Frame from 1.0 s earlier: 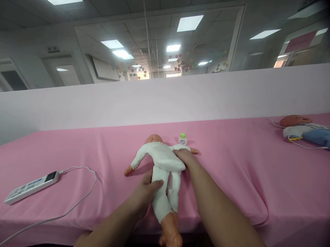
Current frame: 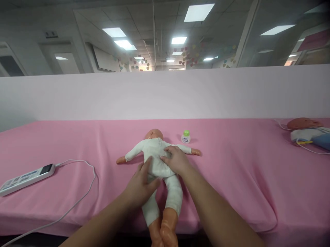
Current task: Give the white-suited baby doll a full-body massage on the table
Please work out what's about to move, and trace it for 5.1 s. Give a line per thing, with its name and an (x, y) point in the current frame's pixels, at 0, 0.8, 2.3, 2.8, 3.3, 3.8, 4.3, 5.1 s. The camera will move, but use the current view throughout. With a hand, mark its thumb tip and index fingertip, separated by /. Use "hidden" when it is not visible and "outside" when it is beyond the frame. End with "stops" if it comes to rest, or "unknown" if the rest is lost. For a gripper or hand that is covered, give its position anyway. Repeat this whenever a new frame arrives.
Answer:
white-suited baby doll: (158, 159) (159, 149) (159, 153) (161, 153) (160, 154) (161, 154) (161, 157) (162, 160)
right hand: (163, 157)/(165, 150) (163, 155)/(163, 150) (163, 165)/(166, 168) (162, 166)/(162, 155) (161, 162)/(164, 149) (162, 159)/(164, 147) (161, 158)/(161, 150) (161, 156)/(166, 142)

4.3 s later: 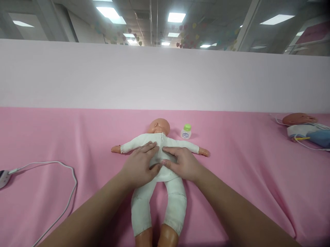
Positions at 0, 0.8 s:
left hand: (159, 164)/(159, 149) (161, 170)/(161, 142)
right hand: (161, 163)/(159, 150) (160, 159)/(164, 139)

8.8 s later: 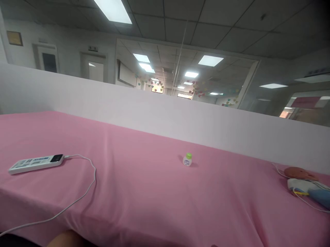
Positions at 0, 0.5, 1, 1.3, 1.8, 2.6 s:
white-suited baby doll: hidden hidden (169, 204) (165, 175) stops

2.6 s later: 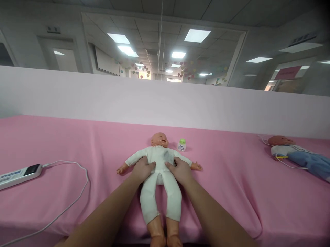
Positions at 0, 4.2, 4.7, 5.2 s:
white-suited baby doll: (160, 165) (157, 170) (157, 171) (160, 163)
right hand: (166, 163)/(170, 164) (163, 138)/(165, 135) (163, 138)/(164, 135) unknown

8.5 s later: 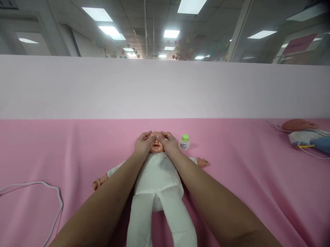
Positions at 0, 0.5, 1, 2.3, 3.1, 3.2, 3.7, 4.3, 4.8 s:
white-suited baby doll: (158, 179) (158, 179) (158, 178) (158, 178) (158, 178) (158, 177) (158, 174) stops
right hand: (158, 136)/(160, 132) (161, 137)/(160, 131) (160, 135)/(160, 132) (160, 137)/(160, 132) (161, 135)/(160, 131) (160, 136)/(160, 130) (156, 143)/(165, 129) (161, 136)/(160, 130) (156, 141)/(161, 130)

